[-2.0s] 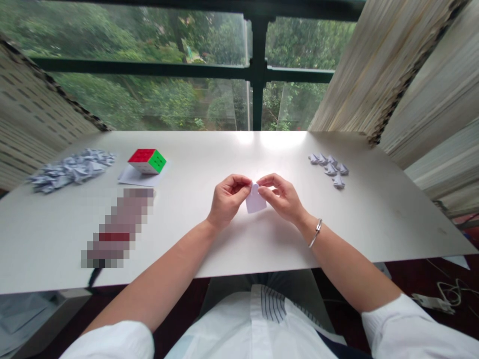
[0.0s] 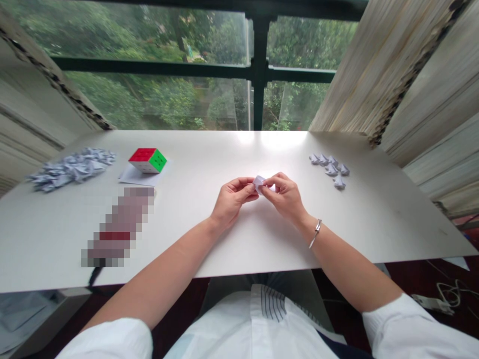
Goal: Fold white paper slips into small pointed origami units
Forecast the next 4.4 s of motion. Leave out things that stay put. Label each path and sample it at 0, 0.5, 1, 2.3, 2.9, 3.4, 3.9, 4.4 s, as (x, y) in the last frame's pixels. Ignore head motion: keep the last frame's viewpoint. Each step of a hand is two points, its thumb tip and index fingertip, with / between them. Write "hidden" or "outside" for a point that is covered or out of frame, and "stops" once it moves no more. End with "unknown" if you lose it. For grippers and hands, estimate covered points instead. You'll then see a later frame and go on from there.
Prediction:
white paper slip: (259, 184) (257, 189) (258, 191) (261, 192) (260, 191) (261, 191) (265, 197) (265, 201)

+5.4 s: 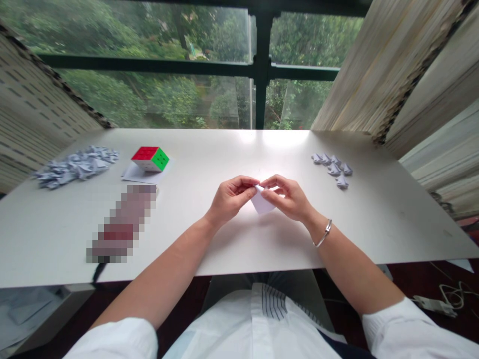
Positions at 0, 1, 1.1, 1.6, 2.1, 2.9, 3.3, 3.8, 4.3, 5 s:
right hand: (260, 195)/(261, 190) (262, 194)/(263, 192) (261, 193)/(263, 192) (261, 189)/(264, 192) (263, 189)/(265, 198) (263, 185)/(262, 190) (264, 187)/(267, 191) (260, 190)/(265, 195) (259, 190)/(264, 195) (263, 189)/(264, 194)

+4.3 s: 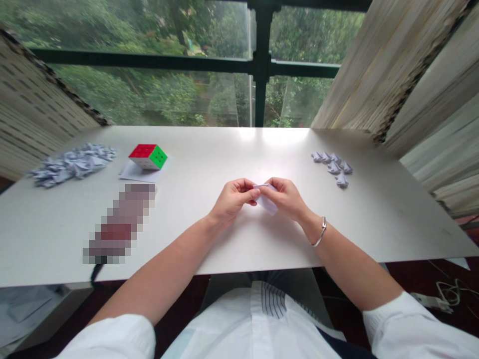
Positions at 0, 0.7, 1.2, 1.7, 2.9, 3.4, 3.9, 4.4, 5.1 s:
white paper slip: (266, 200) (265, 199) (261, 199) (255, 200) (252, 205) (258, 203) (257, 203) (256, 203) (256, 199)
left hand: (264, 192)/(258, 191) (261, 192)/(257, 194) (258, 189)/(256, 191) (256, 185)/(253, 187) (260, 188)/(257, 184) (262, 191)/(258, 186) (263, 190)/(257, 187) (262, 191)/(256, 183) (260, 187)/(249, 182)

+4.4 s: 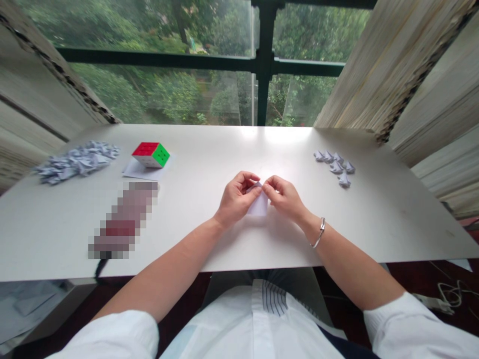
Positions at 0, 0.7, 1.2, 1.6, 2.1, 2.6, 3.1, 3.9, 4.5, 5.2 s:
white paper slip: (258, 201) (258, 198) (257, 196) (255, 200) (257, 203) (258, 204) (258, 199) (258, 198) (256, 199) (265, 194)
left hand: (264, 189)/(258, 182) (263, 186)/(251, 181) (259, 184)/(253, 179) (259, 186)/(258, 185) (261, 188)/(260, 187) (265, 190)/(258, 191) (263, 188)/(256, 186) (262, 186)/(253, 187) (263, 187)/(248, 183) (260, 188)/(257, 185)

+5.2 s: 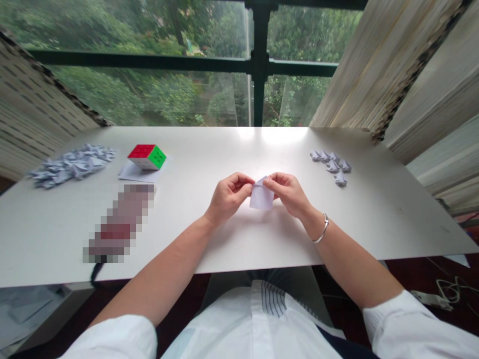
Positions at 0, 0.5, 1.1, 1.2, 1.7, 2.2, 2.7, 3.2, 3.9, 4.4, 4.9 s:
left hand: (257, 188)/(253, 185) (258, 193)/(257, 188) (259, 190)/(255, 189) (259, 190)/(255, 189) (258, 186)/(251, 187) (259, 185)/(251, 188) (259, 186)/(247, 185) (260, 189)/(257, 184) (257, 193)/(257, 189) (253, 200)/(255, 196) (256, 201)/(256, 198)
right hand: (262, 180)/(265, 186) (259, 184)/(265, 190) (257, 187)/(262, 193) (257, 187)/(262, 193) (257, 188)/(260, 193) (256, 190)/(260, 194) (256, 190)/(260, 195) (260, 187)/(263, 190) (264, 191)/(262, 192) (267, 199)/(261, 202) (264, 199)/(258, 198)

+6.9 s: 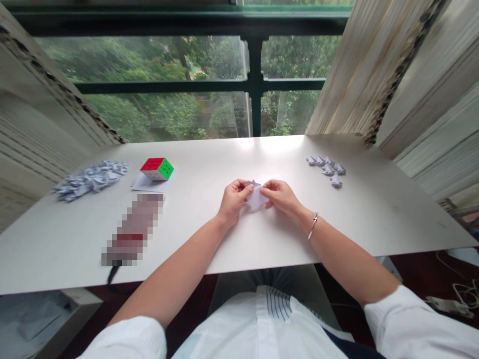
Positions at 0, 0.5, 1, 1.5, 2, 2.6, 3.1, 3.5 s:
right hand: (258, 191)/(262, 192) (262, 188)/(262, 186) (258, 197)/(252, 194) (256, 190)/(258, 194) (259, 185)/(262, 195) (257, 189)/(263, 195) (257, 192)/(258, 192) (262, 196)/(256, 192)

